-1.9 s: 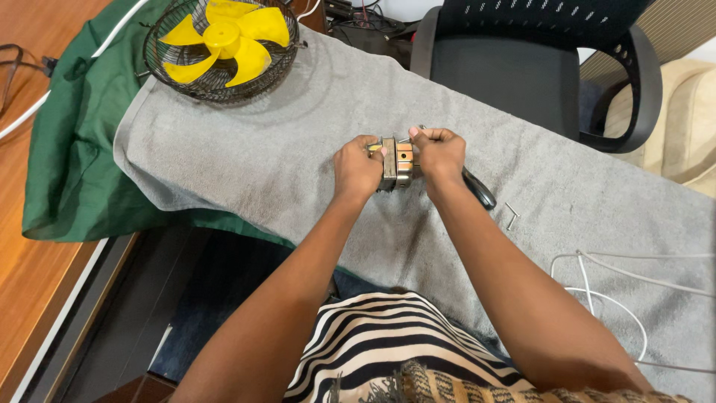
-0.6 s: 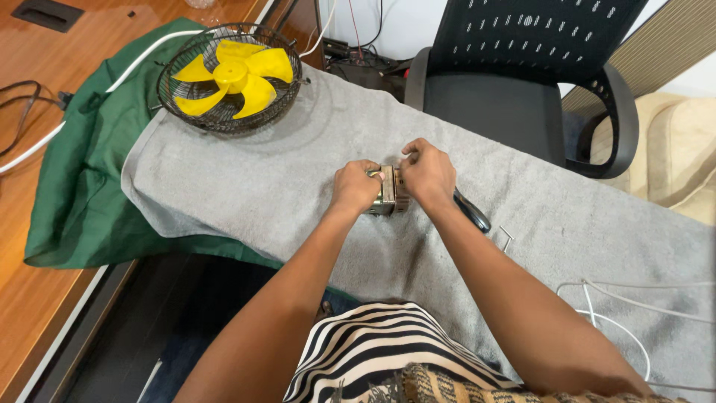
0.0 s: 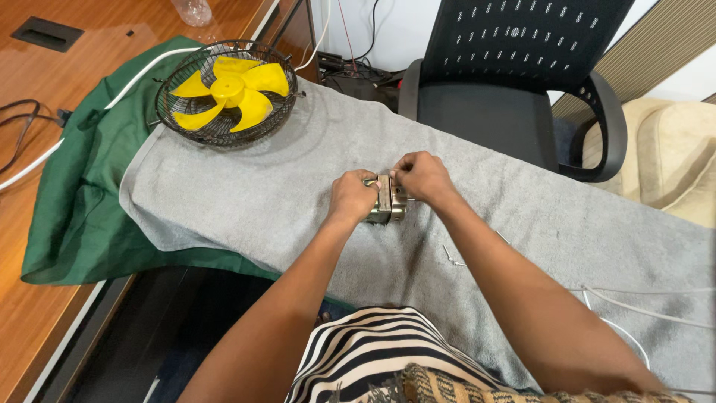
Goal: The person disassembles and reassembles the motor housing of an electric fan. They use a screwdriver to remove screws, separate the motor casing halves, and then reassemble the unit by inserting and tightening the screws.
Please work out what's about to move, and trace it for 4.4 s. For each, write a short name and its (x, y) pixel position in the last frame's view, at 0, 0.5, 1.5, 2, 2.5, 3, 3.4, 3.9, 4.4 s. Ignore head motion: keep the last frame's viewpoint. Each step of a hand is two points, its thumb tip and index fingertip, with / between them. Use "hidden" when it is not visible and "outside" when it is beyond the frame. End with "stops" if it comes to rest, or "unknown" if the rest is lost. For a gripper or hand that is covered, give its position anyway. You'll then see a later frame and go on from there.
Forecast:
long silver screw: (393, 174) (394, 175) (391, 172) (408, 161) hidden hidden hidden hidden hidden
left hand: (378, 185)/(375, 179) (378, 184)/(374, 178) (377, 187)/(368, 178) (326, 152)/(354, 155) (347, 150)/(378, 156) (372, 168)/(385, 175) (365, 173)/(364, 174) (367, 176)/(366, 177) (366, 172)/(371, 172)
right hand: (394, 174)/(397, 174) (403, 176)/(396, 178) (405, 176)/(399, 166) (398, 164)/(396, 154) (379, 173)/(381, 171) (382, 174)/(381, 177) (401, 183)/(409, 171) (383, 180)/(396, 179) (384, 184)/(393, 179)

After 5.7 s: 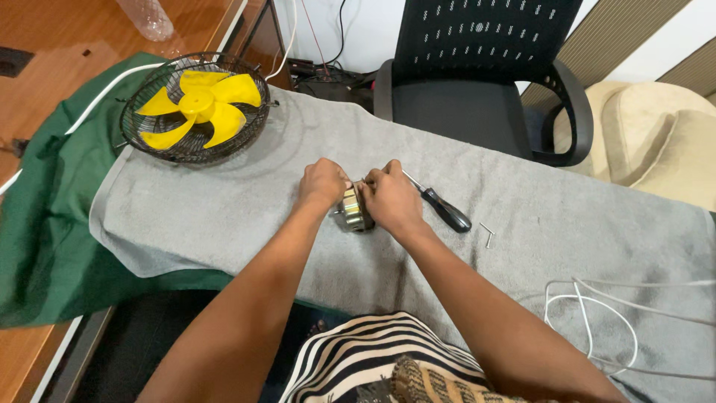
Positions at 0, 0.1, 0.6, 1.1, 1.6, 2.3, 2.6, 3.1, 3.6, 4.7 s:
left hand: (347, 184)/(347, 182) (348, 183)/(348, 183) (348, 183)/(344, 182) (347, 192)/(347, 188) (341, 194)/(346, 178) (342, 200)/(351, 190) (341, 198)/(349, 190) (345, 194)/(348, 185) stops

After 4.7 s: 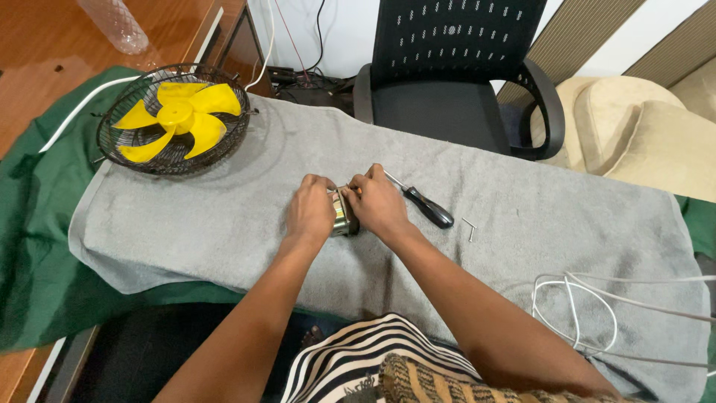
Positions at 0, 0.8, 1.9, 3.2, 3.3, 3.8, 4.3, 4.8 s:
black-handled screwdriver: (414, 196) (414, 196) (427, 169) (414, 171) (416, 173) (404, 175) stops
left hand: (333, 195)/(331, 189) (331, 196)/(331, 190) (331, 198)/(332, 187) (355, 192)/(335, 177) stops
right hand: (344, 191)/(351, 189) (345, 191)/(351, 190) (446, 166)/(469, 157) (450, 160)/(463, 155) (450, 163)/(463, 160) (437, 162)/(447, 158) (436, 166)/(445, 164) (434, 162)/(448, 154)

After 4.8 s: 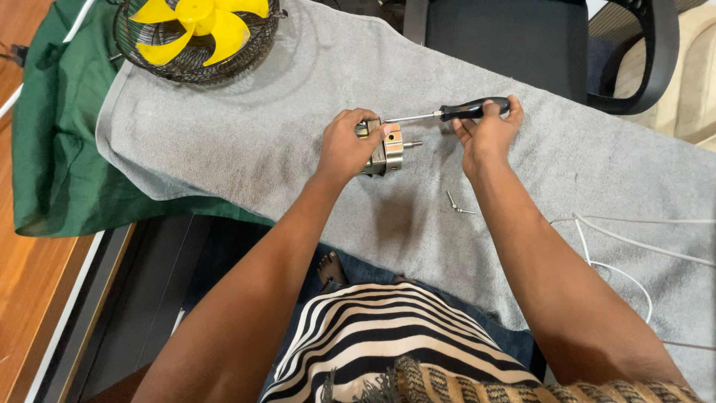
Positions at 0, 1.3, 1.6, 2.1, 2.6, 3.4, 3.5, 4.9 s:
left hand: (391, 129)/(375, 121) (383, 137)/(351, 128) stops
right hand: (491, 103)/(510, 95) (467, 102)/(504, 98) (468, 104)/(507, 101) (468, 106)/(508, 99) (470, 106)/(507, 104) (464, 105)/(508, 97) (464, 104)/(507, 96) (460, 94)/(508, 84)

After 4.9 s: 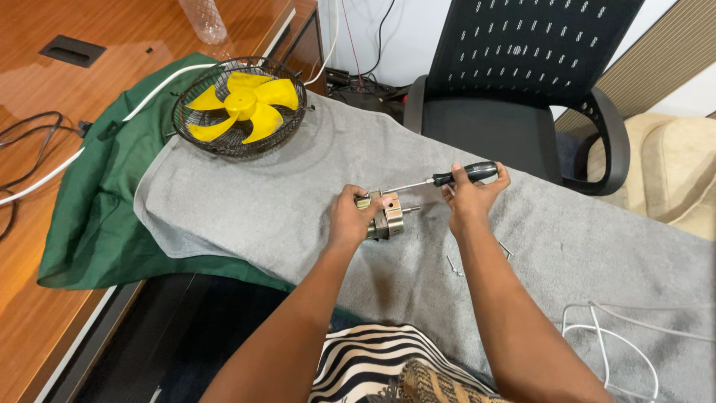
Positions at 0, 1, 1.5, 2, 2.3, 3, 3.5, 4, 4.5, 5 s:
right hand: (455, 171)/(492, 165) (457, 176)/(492, 171) (455, 177)/(491, 171) (453, 174)/(489, 169) (457, 172)/(492, 168) (461, 170)/(492, 168) (468, 154)/(478, 147) (466, 155)/(469, 161) (466, 154)/(485, 146) (450, 166)/(490, 155)

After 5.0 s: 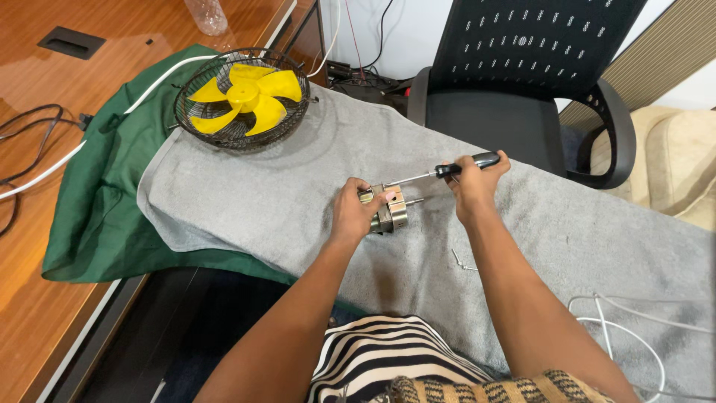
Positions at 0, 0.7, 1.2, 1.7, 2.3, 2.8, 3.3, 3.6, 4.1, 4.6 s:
black-handled screwdriver: (443, 170) (442, 168) (442, 171) (442, 166) (442, 170) (442, 172) (445, 172) (491, 150) (462, 204) (443, 208)
left hand: (391, 197)/(367, 190) (392, 194)/(367, 189) (392, 195)/(367, 190) (391, 196)/(366, 189) (391, 196)/(365, 190) (390, 196)/(364, 190) (391, 200)/(365, 192) (390, 199)/(365, 191) (342, 222)/(339, 208) (353, 227)/(353, 214)
right hand: (457, 159)/(498, 147) (454, 162)/(495, 149) (454, 164)/(495, 153) (456, 157)/(494, 146) (461, 161)/(498, 153) (459, 161)/(497, 155) (462, 161)/(500, 155) (516, 151)/(554, 150) (474, 216)/(496, 215) (436, 214)/(433, 199)

